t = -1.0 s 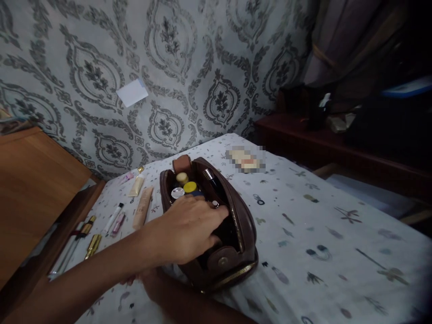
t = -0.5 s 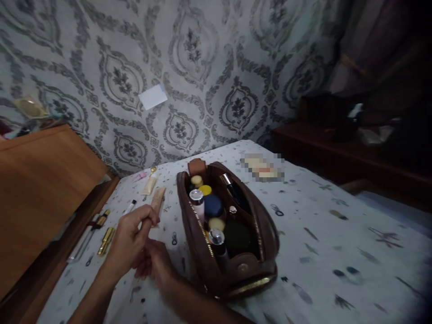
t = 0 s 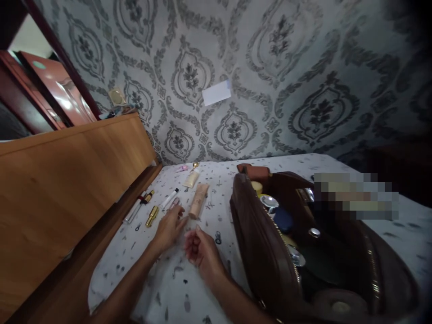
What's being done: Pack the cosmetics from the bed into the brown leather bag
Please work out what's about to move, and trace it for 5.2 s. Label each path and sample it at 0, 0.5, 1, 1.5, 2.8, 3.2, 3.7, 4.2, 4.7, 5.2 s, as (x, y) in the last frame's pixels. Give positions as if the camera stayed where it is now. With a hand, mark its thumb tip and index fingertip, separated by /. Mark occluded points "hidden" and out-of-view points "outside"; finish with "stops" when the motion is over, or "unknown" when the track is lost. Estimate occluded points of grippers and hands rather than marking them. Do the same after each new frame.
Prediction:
gold makeup brush: (195, 166) (195, 166) (195, 166) (195, 166) (183, 169) (175, 187) (186, 207) (188, 209) (179, 218) (173, 218)
left hand: (185, 217)/(185, 215) (189, 221)/(187, 213) (181, 181)/(180, 179) (188, 172)/(187, 167) (181, 176)/(180, 177) (172, 199)/(173, 207) (181, 222)/(185, 233) (183, 221)/(184, 231) (174, 213)/(179, 218) (170, 211)/(177, 213)
right hand: (196, 224)/(187, 237) (195, 226)/(192, 238) (177, 223)/(174, 239) (203, 202)/(194, 214) unknown

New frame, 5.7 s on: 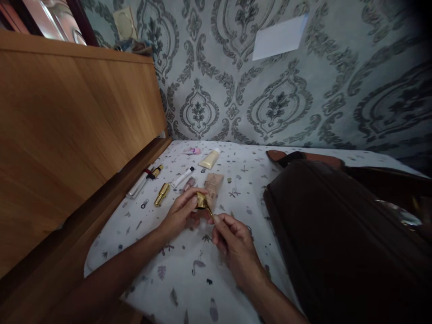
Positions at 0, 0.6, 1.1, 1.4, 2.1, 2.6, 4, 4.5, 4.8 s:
left hand: (198, 197)/(207, 193) (199, 197)/(205, 197) (198, 196)/(206, 198) (200, 197)/(203, 193) (203, 198)/(208, 198) (202, 195)/(203, 206) unknown
right hand: (213, 214)/(210, 226) (213, 214)/(212, 225) (211, 220)/(210, 227) (211, 219)/(210, 226) (214, 217)/(214, 226) (213, 219)/(211, 229) (239, 214)/(217, 228) (228, 212)/(216, 228) (227, 213)/(214, 227)

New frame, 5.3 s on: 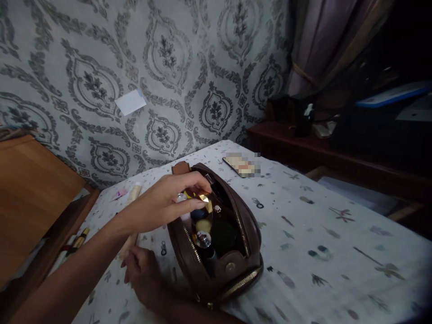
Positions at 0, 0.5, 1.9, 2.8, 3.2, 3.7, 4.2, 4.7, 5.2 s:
gold makeup brush: (204, 202) (210, 198) (219, 210) (221, 215) (221, 214) (221, 210) (219, 209) (214, 200) (221, 199)
left hand: (205, 202)/(214, 195) (211, 198)/(218, 192) (220, 208)/(221, 202) (221, 208)/(223, 207) (220, 213)/(222, 206) (222, 213)/(222, 203) (222, 218)/(221, 204) (218, 211)/(216, 200) (220, 209)/(225, 200)
right hand: (125, 251)/(121, 270) (127, 254)/(121, 269) (127, 258)/(124, 275) (128, 264)/(124, 280) (127, 267)/(124, 280) (127, 268)/(125, 279) (126, 269)/(122, 277) (125, 267)/(124, 276) (127, 271)/(123, 274)

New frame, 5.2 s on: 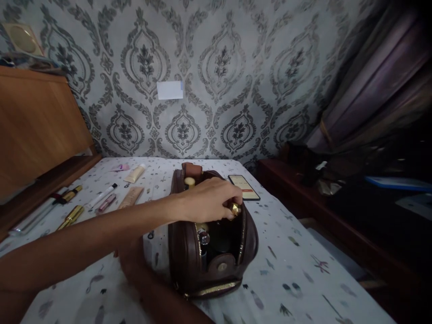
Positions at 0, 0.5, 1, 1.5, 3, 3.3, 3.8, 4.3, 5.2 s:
gold makeup brush: (235, 208) (234, 203) (230, 217) hidden hidden hidden hidden hidden hidden
gold and black cosmetic tube: hidden hidden hidden hidden (16, 195) (57, 195) (88, 194) (88, 184) (96, 217)
left hand: (231, 216)/(238, 210) (230, 209)/(236, 206) (228, 221)/(225, 218) (229, 222)/(227, 216) (79, 211)/(102, 200) (62, 194)/(69, 190) (88, 189)/(86, 190) (99, 187)/(96, 188) (98, 203)/(114, 199)

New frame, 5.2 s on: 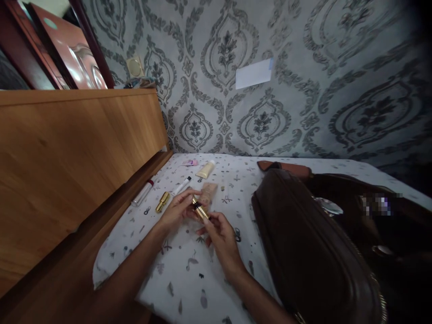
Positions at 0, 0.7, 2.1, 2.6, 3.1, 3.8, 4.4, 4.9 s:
gold and black cosmetic tube: (200, 210) (207, 226) (202, 224) (200, 222) (200, 222) (201, 223) stops
left hand: (193, 196)/(200, 194) (201, 209)/(199, 216) (197, 202)/(189, 218) (193, 197)/(191, 214) (193, 198)/(189, 213) (194, 201)/(189, 213) (197, 211)/(198, 210) (198, 209)/(201, 206)
right hand: (203, 216)/(204, 217) (196, 228)/(201, 233) (195, 226)/(203, 235) stops

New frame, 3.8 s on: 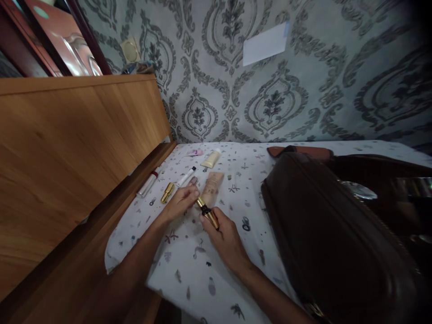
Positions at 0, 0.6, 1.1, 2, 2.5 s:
left hand: (199, 190)/(195, 203) (203, 200)/(204, 199) (204, 199)/(208, 195) (207, 200)/(204, 204) (203, 190)/(201, 194)
right hand: (202, 216)/(211, 225) (202, 216)/(211, 226) (201, 215)/(210, 226) (202, 214)/(211, 226) (206, 213)/(207, 216)

